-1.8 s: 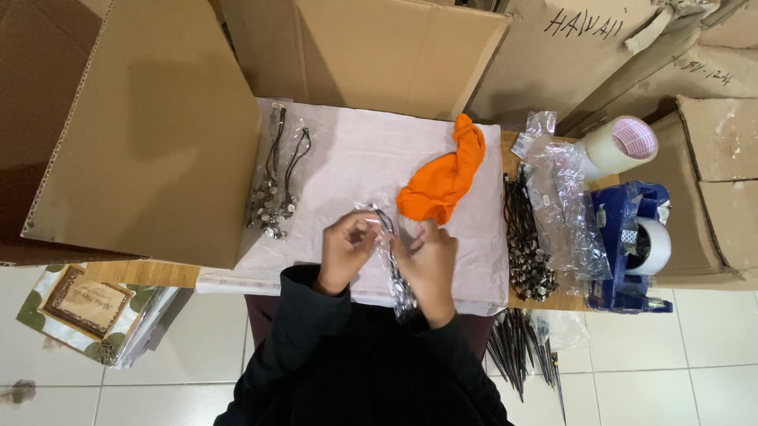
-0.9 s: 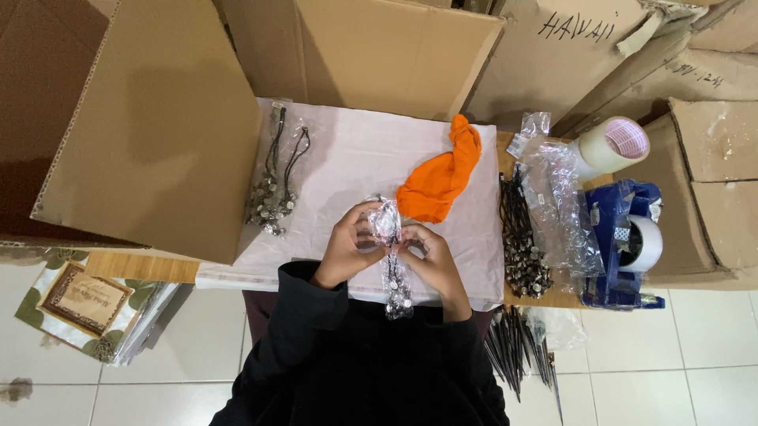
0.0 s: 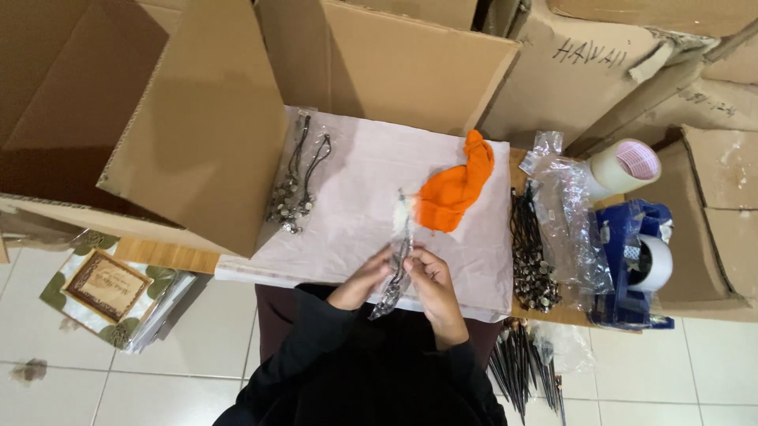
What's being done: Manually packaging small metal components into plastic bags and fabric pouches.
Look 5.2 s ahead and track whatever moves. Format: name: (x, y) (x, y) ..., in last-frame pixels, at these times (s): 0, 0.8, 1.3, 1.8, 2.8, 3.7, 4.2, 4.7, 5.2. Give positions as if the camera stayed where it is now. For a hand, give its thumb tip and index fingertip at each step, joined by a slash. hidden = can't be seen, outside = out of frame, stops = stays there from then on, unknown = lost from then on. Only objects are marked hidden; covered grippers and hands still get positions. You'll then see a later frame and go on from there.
necklace in clear plastic bag: (398, 256) (298, 146) (270, 155) (210, 175) (185, 184) (308, 168) stops
black cord necklace with metal beads: hidden hidden hidden hidden hidden (473, 221) (462, 228) (441, 188) (435, 183)
left hand: (395, 260)/(409, 232) (297, 189)/(276, 162) (277, 183)/(255, 155) (229, 202)/(206, 186) (209, 211)/(191, 202) (418, 219)/(428, 211) (413, 178)/(425, 171) (423, 174)/(430, 171) (415, 177)/(420, 173)
right hand: (402, 259)/(399, 259) (399, 252)/(403, 242) (379, 242)/(384, 232) (423, 215)/(424, 207) (493, 189)/(493, 181) (541, 202)/(546, 193) (502, 215)/(495, 209) (424, 179)/(432, 169) (423, 179)/(421, 175)

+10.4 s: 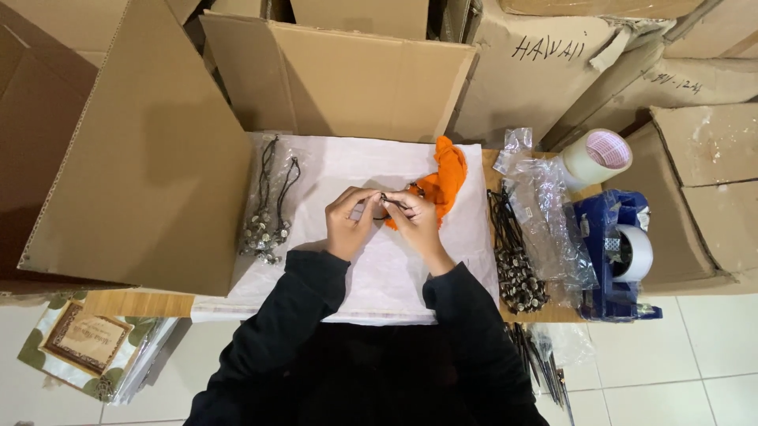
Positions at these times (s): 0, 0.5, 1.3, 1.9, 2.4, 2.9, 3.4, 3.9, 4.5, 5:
black cord necklace with metal beads: (396, 204) (403, 201) (386, 203) (384, 212) (364, 202) (371, 207) (370, 204) (372, 205) (371, 204) (380, 207)
orange cloth: (439, 180) (439, 180) (439, 180) (467, 195) (379, 216) (393, 213) (371, 220) (374, 223) (372, 220) (407, 204)
left hand: (377, 195)/(380, 193) (335, 178)/(339, 173) (382, 196)/(385, 197) (361, 193)/(370, 203) (378, 201)/(379, 214) (380, 200)/(389, 206) (378, 200)/(386, 213) (385, 204)/(388, 218) (379, 199)/(385, 214) (377, 196)/(389, 203)
right hand: (384, 202)/(383, 193) (463, 171)/(453, 178) (385, 198)/(384, 196) (490, 178)/(497, 171) (404, 193)/(385, 191) (418, 180)/(411, 185) (387, 190)/(381, 197) (387, 192)/(383, 200) (386, 193)/(378, 191) (434, 177)/(427, 171)

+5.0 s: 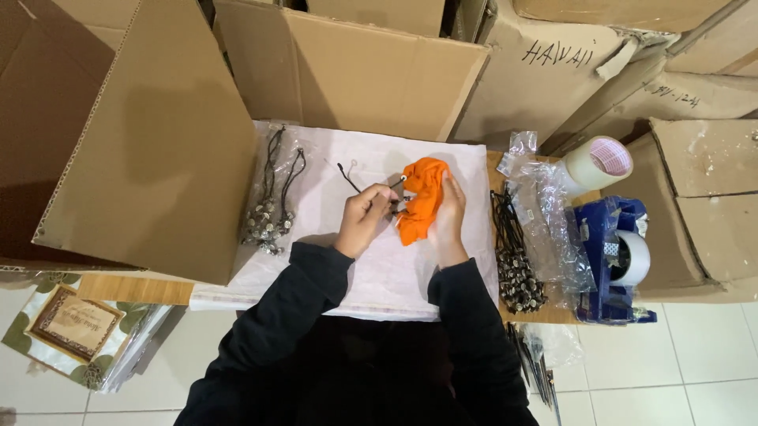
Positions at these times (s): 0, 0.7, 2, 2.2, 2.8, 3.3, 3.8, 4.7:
orange cloth: (422, 198) (401, 205) (405, 212) (402, 214) (421, 202) (396, 209) (397, 201) (394, 222)
left hand: (386, 190)/(398, 197) (398, 198)/(398, 217) (392, 195)/(399, 205) (391, 195)/(398, 206) (392, 195)/(398, 204) (384, 190)/(387, 205) (378, 182)/(388, 181) (389, 192)/(398, 188)
right hand: (442, 175)/(434, 168) (412, 180)/(401, 187) (403, 185)/(409, 179) (409, 184)/(409, 185) (443, 178)/(439, 172) (396, 191)/(402, 182) (410, 178)/(407, 166) (403, 195)/(391, 205)

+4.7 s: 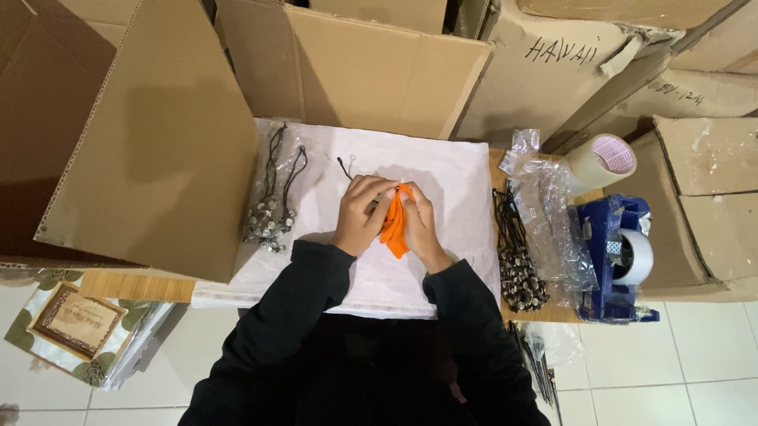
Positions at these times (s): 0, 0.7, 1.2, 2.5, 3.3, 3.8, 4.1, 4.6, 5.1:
black cord necklace with metal beads: (377, 195) (377, 193) (377, 193) (372, 190) (367, 200) (368, 196) (361, 200) (386, 213) (366, 197)
orange cloth: (394, 220) (396, 215) (396, 219) (388, 221) (384, 224) (380, 231) (373, 233) (418, 205) (393, 208)
left hand: (390, 190)/(399, 185) (389, 189)/(393, 182) (391, 188)/(397, 180) (363, 175)/(366, 169) (371, 177)/(372, 179) (380, 185)/(382, 184) (339, 165)/(342, 164) (369, 177)/(366, 164) (382, 200)/(375, 176)
right hand: (404, 192)/(391, 203) (402, 190)/(407, 183) (396, 193)/(400, 187) (386, 194)/(393, 191) (384, 194)/(390, 198) (382, 203)/(390, 201) (375, 206)/(386, 207) (443, 171)/(439, 179) (388, 197)/(384, 185)

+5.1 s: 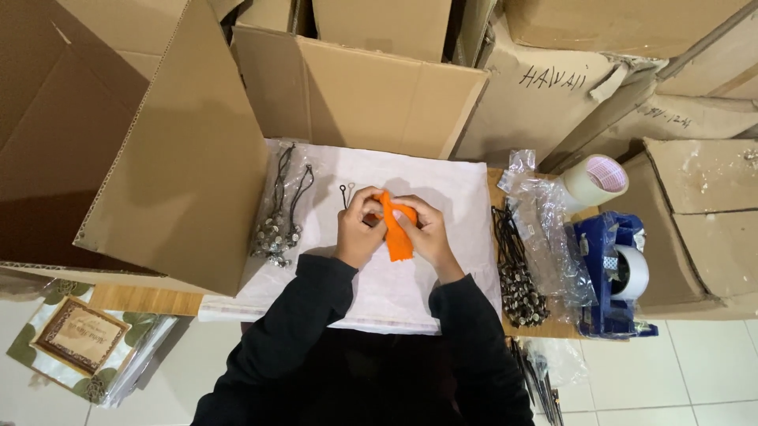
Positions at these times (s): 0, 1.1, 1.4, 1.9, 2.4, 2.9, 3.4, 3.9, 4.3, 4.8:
black cord necklace with metal beads: (372, 213) (387, 220) (379, 214) (377, 217) (378, 209) (374, 211) (381, 212) (379, 217) (401, 241) (393, 241)
orange cloth: (398, 224) (413, 211) (400, 225) (398, 223) (395, 227) (387, 241) (391, 250) (389, 250) (411, 236) (404, 241)
left hand: (388, 216)/(382, 193) (390, 207)/(386, 181) (394, 210)/(393, 188) (388, 213)/(391, 193) (386, 201)/(384, 185) (365, 191)/(354, 187) (380, 199)/(378, 189) (352, 189)/(339, 184) (346, 184)/(331, 182) (329, 181)/(315, 182)
right hand: (393, 213)/(389, 202) (430, 190)/(428, 179) (401, 204)/(392, 197) (396, 202)/(390, 199) (390, 202)/(390, 190) (385, 212)/(386, 228) (393, 211)/(380, 221) (392, 217)/(377, 226) (414, 208)/(407, 213) (397, 215)/(395, 221)

